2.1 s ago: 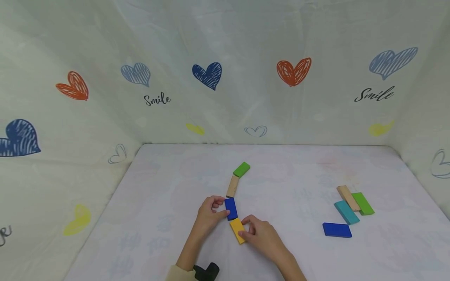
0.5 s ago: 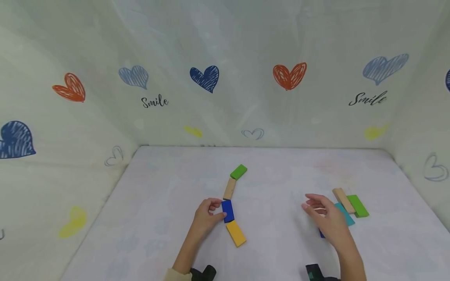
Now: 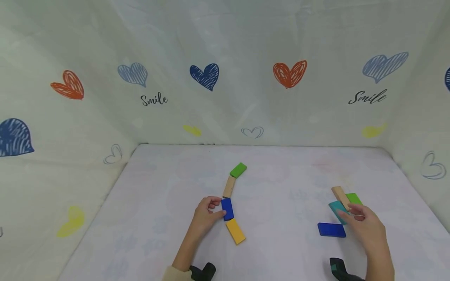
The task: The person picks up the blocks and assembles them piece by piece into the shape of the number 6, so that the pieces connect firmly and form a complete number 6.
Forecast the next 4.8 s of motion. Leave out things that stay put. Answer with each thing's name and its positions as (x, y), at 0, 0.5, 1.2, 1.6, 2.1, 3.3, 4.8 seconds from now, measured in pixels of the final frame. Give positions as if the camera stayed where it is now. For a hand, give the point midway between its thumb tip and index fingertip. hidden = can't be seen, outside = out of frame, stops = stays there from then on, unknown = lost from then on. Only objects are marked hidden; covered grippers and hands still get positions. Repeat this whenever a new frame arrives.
teal block: (340, 211) (340, 211) (341, 210) (339, 203) (322, 193) (279, 195) (246, 195)
right hand: (346, 208) (346, 218) (349, 217) (347, 208) (330, 195) (286, 194) (251, 193)

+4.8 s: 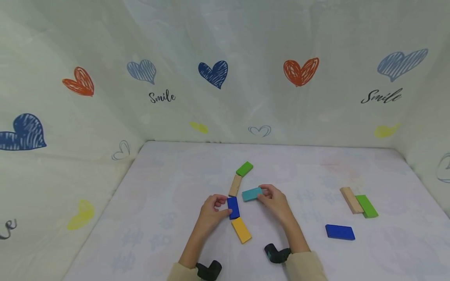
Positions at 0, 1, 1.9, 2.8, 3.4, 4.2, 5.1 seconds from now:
right hand: (258, 193) (255, 194) (254, 195) (263, 196) (307, 191) (366, 197) (374, 214)

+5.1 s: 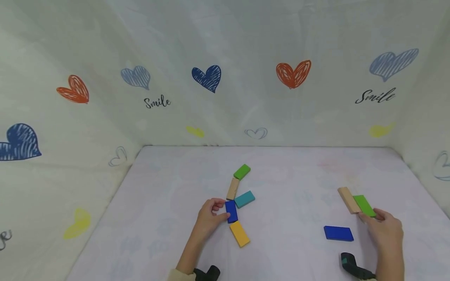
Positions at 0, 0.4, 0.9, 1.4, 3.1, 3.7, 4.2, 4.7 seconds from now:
green block: (365, 206) (365, 207) (367, 201) (340, 188) (274, 197) (268, 197) stops
right hand: (372, 214) (373, 216) (376, 208) (348, 195) (279, 201) (276, 201) stops

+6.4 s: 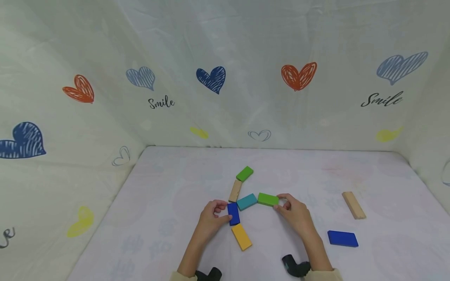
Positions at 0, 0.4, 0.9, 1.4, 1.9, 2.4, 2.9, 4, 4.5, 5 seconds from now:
natural wood block: (354, 205) (354, 205) (354, 205) (354, 205) (354, 205) (353, 204) (353, 204) (346, 201) (330, 198) (308, 202)
right hand: (276, 204) (276, 203) (292, 197) (330, 194) (356, 198) (359, 204) (359, 209) (352, 208) (333, 203) (309, 202)

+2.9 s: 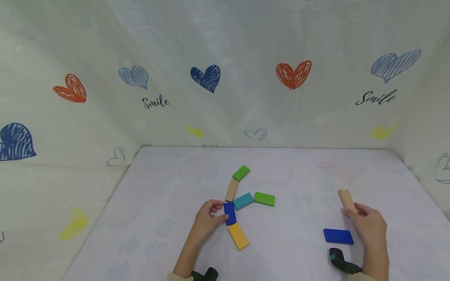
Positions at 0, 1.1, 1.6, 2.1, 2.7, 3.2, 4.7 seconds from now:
natural wood block: (348, 202) (341, 199) (326, 196) (303, 200) (289, 208) (283, 216) (278, 216)
right hand: (354, 207) (348, 205) (329, 201) (305, 201) (289, 208) (284, 212) (280, 209)

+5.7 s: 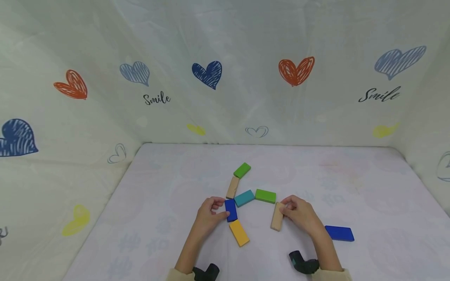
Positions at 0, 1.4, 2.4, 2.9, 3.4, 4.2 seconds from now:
dark blue block: (340, 233) (340, 233) (340, 233) (339, 233) (332, 234) (284, 244)
right hand: (281, 209) (279, 209) (337, 229) (343, 237) (333, 236) (283, 248)

